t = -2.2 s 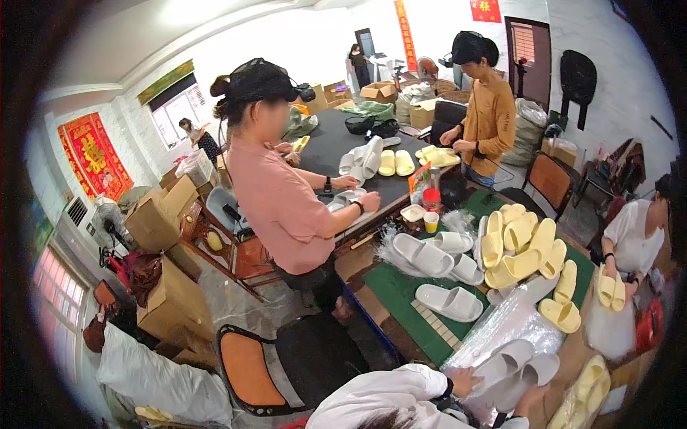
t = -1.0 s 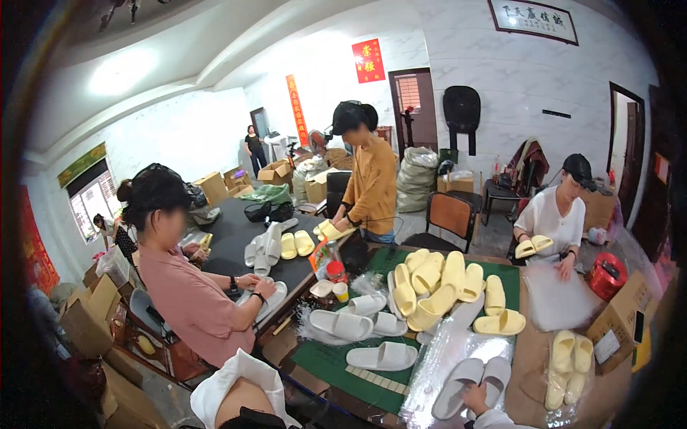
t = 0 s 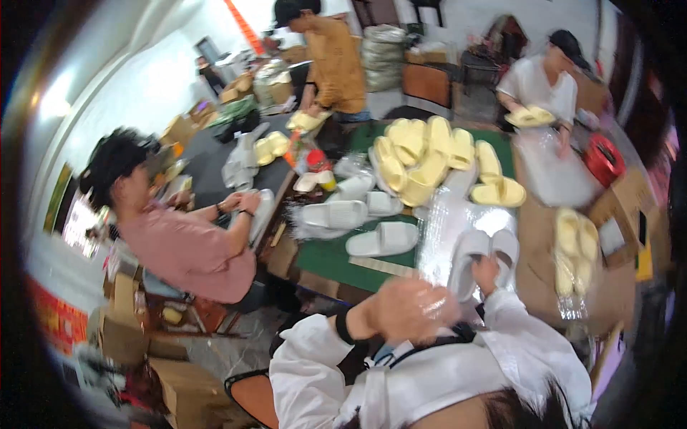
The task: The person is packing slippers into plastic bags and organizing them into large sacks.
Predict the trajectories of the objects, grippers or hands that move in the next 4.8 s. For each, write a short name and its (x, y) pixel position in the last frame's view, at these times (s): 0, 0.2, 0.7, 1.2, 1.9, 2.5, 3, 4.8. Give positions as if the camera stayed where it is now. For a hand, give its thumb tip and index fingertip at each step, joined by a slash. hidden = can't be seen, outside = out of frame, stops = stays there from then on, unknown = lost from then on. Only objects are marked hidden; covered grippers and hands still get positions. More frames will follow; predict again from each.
pair of gray slippers: (483, 261) (489, 246) (508, 299) (473, 316) (488, 315) (507, 264) (492, 258) (584, 234)
clear plastic bag: (462, 247) (462, 247) (470, 245) (473, 247) (467, 241) (503, 257) (491, 260) (582, 248)
left hand: (437, 315)/(446, 306) (457, 295)/(456, 291) (453, 302)/(462, 287) (451, 280)/(460, 268) (466, 286)/(477, 279) (480, 318)/(494, 315) (492, 288)/(498, 283) (363, 231)/(350, 204)
right hand: (475, 263)/(480, 257) (488, 255)/(491, 252) (513, 308)/(511, 296) (481, 325)/(478, 311) (482, 324)/(485, 321) (493, 284)/(501, 283) (466, 311)/(469, 291) (448, 307)/(452, 292)

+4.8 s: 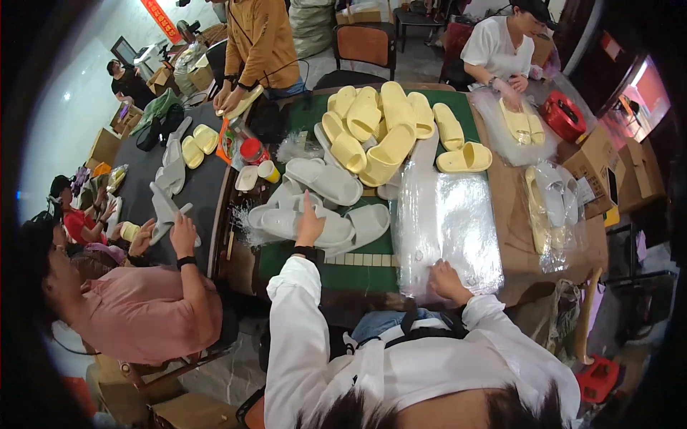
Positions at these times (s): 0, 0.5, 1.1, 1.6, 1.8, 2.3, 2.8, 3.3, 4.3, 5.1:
pair of gray slippers: (335, 204) (340, 200) (364, 195) (465, 228) (466, 226) (457, 225) (462, 221) (461, 242) (472, 253) (481, 282)
clear plastic bag: (449, 231) (449, 231) (452, 236) (443, 234) (447, 234) (445, 239) (441, 226) (438, 215) (445, 218) (445, 222)
left hand: (326, 221)/(307, 194) (327, 202)/(324, 184) (357, 200)/(353, 188) (466, 230)/(467, 224) (447, 269)/(446, 256) (433, 292)/(435, 283) (439, 288)/(446, 279) (448, 274)/(444, 257) (444, 278)/(445, 262) (442, 263)/(444, 251)
right hand: (433, 283)/(434, 267) (430, 290)/(434, 271) (428, 288)/(427, 273) (467, 286)/(469, 280) (486, 278)/(489, 278) (452, 241)/(451, 231) (466, 230)/(466, 224) (498, 249)/(489, 244) (505, 259)/(501, 258) (514, 289)/(504, 287)

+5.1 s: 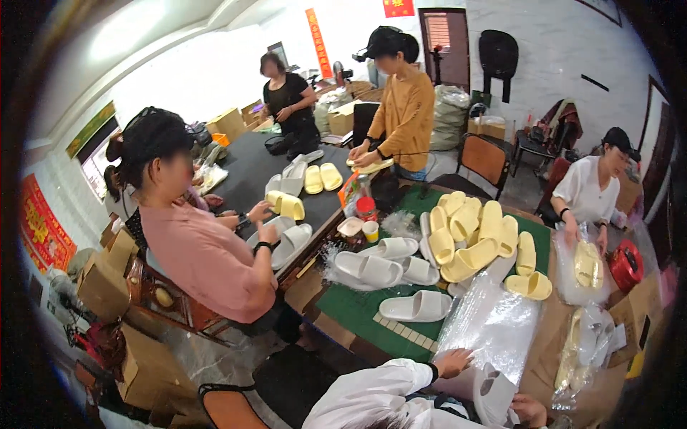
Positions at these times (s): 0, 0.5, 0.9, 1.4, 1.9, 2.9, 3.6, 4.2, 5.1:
pair of gray slippers: (494, 395) (488, 394) (503, 385) (506, 362) (519, 335) (504, 339) (566, 324) stops
clear plastic bag: (488, 332) (493, 328) (494, 329) (494, 334) (512, 341) (504, 342) (563, 333) stops
left hand: (469, 366)/(476, 356) (478, 359)/(488, 347) (481, 355)/(490, 341) (489, 369)/(505, 359) (481, 394)/(500, 389) (498, 380)/(508, 369) (443, 388)/(453, 380) (436, 387)/(449, 383) (423, 374)/(434, 376)
right hand: (520, 407)/(512, 404) (500, 397)/(495, 394) (504, 386)/(502, 389) (492, 378)/(499, 373) (506, 358)/(517, 351) (536, 347)/(539, 341) (477, 388)/(488, 372) (460, 381)/(464, 367) (450, 376)/(461, 365)

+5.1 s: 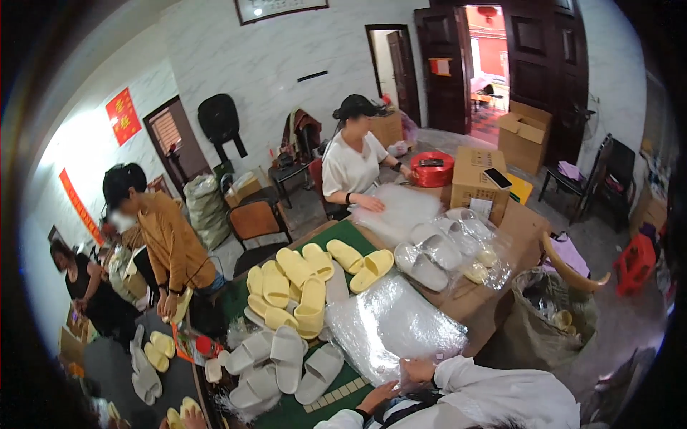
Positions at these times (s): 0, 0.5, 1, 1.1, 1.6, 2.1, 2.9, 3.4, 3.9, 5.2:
gray slipper: (288, 357) (288, 357) (296, 351) (299, 355) (339, 367) (334, 354) (378, 339) (373, 349) (369, 347) (419, 318)
gray slipper: (251, 351) (251, 351) (251, 351) (251, 351) (310, 373) (312, 386) (373, 365) (368, 365) (368, 365) (386, 351)
left hand: (393, 395)/(402, 386) (309, 360)/(286, 351) (310, 356)/(309, 351) (315, 359)/(315, 354) (359, 382)/(361, 379) (358, 363)/(358, 355) (413, 366)/(420, 349) (401, 380)/(411, 367) (400, 383)/(408, 369) (407, 381)/(416, 369)
right hand: (409, 375)/(404, 361) (410, 372)/(406, 358) (411, 371)/(406, 357) (410, 371)/(406, 358) (410, 369)/(406, 357) (409, 370)/(406, 359) (413, 371)/(412, 365) (409, 380)/(409, 374) (387, 355)/(397, 344) (426, 321)/(432, 318)

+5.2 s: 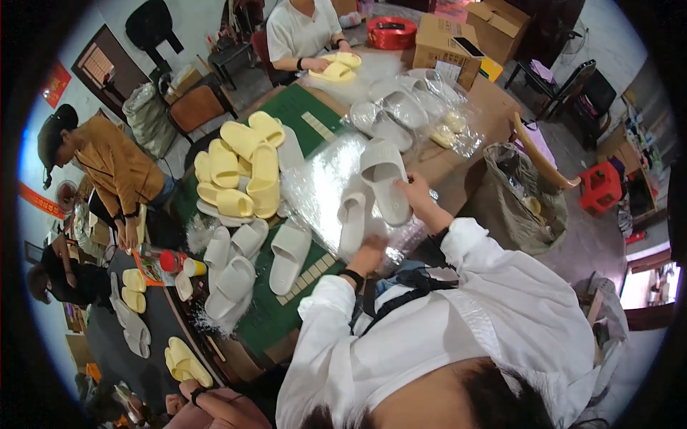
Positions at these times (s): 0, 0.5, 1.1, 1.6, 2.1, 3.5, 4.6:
gray slipper: (385, 179) (410, 199) (381, 185) (388, 199) (381, 201) (389, 216) (394, 193)
gray slipper: (353, 220) (364, 201) (364, 201) (364, 201) (353, 211) (393, 234) (410, 228)
clear plastic bag: (343, 193) (343, 193) (343, 193) (343, 193) (358, 189) (358, 179) (342, 169)
left hand: (379, 255)/(386, 241) (385, 253)/(384, 238) (387, 265)/(386, 245) (387, 263)/(391, 250) (378, 266)/(378, 248) (360, 233)/(347, 219) (368, 253)/(352, 244)
right hand: (393, 183)/(399, 181) (415, 207)/(421, 182) (397, 199)/(387, 172) (381, 221)/(374, 206) (357, 220)/(363, 209) (399, 221)/(396, 223) (462, 56)/(475, 51)

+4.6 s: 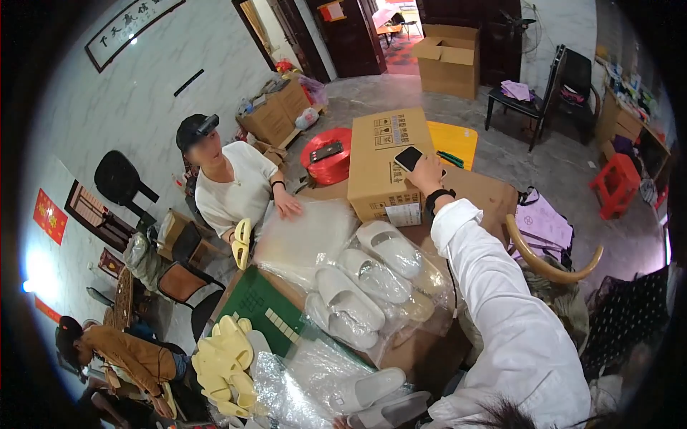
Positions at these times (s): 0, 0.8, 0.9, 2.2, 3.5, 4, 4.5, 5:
gray slipper: (365, 389) (365, 389) (365, 389) (365, 389) (365, 389) (372, 372) (373, 378) (371, 378)
clear plastic bag: (306, 386) (312, 384) (313, 383) (307, 382) (314, 401) stops
smartphone with pink case: (416, 163) (409, 168) (411, 167) (409, 176) (400, 188) stops
left hand: (364, 422)/(348, 417) (363, 428)/(344, 422) outside/(344, 422) (356, 428)/(343, 420) (355, 422)/(343, 416) (348, 416)/(339, 406) (347, 418)/(340, 409) (345, 422)/(344, 408)
right hand: (408, 174)/(423, 156) (401, 178)/(418, 163) (402, 177)/(418, 162) (413, 197)/(416, 171) (378, 294)/(365, 304) (381, 401)/(382, 396) (390, 391)/(383, 383) (395, 392)/(383, 383)

